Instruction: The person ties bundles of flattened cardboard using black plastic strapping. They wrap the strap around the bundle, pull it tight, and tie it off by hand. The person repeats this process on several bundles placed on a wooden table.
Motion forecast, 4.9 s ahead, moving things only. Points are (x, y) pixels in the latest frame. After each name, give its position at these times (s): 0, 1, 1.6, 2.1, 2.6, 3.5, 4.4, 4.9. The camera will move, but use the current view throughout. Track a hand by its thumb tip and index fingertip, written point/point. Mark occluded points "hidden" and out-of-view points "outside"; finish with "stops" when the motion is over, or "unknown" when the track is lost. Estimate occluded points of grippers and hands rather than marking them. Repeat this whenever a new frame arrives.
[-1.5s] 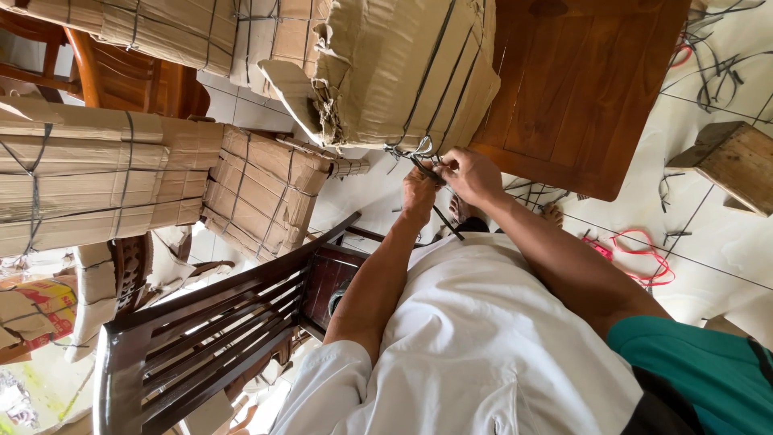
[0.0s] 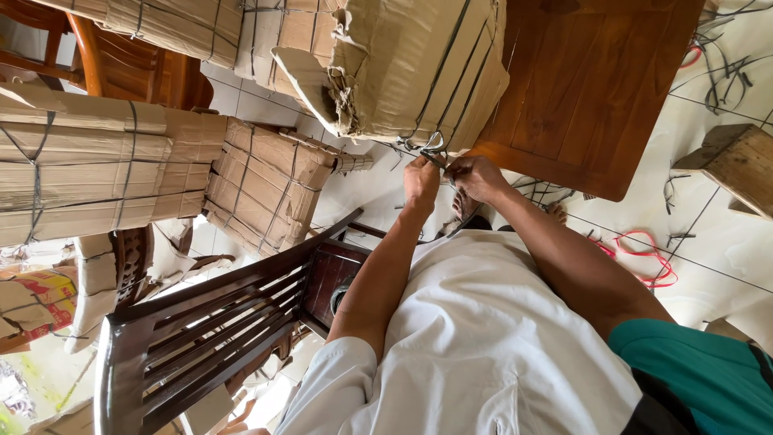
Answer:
left hand: (444, 157)/(443, 161) (444, 160)/(442, 171) (439, 161)/(433, 162) (451, 162)/(445, 157) (449, 162)/(446, 157) (429, 162)/(425, 161) (412, 150)/(411, 154) (419, 154)/(412, 149)
right hand: (445, 181)/(441, 176) (450, 153)/(452, 153) (445, 165)/(441, 158) (444, 160)/(445, 154) (449, 155)/(446, 153) (458, 131)/(457, 137) (456, 139)/(455, 154) (441, 139)/(445, 149)

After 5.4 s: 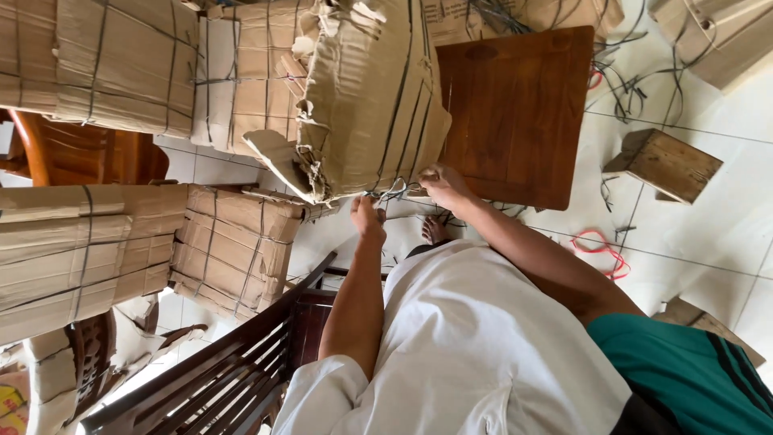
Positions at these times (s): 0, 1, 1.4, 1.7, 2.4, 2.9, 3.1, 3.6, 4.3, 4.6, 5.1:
black plastic strap: (396, 191) (369, 191) stops
left hand: (371, 197)/(371, 199) (508, 229)/(507, 235) (497, 241)/(499, 244) (516, 245)/(515, 250) (575, 222)/(573, 224) (585, 238)/(587, 239) (569, 225)/(569, 230) (484, 170)/(471, 190) (469, 104)/(455, 101) (445, 101)/(428, 102) (453, 106)/(435, 102)
right hand: (421, 182)/(419, 183) (577, 179)/(569, 181) (606, 173)/(596, 175) (611, 186)/(602, 186) (643, 132)/(634, 135) (643, 121)/(633, 125) (626, 98)/(617, 99) (536, 42)/(537, 15) (534, 48)/(537, 32) (533, 45)/(535, 26) (530, 42)/(529, 25)

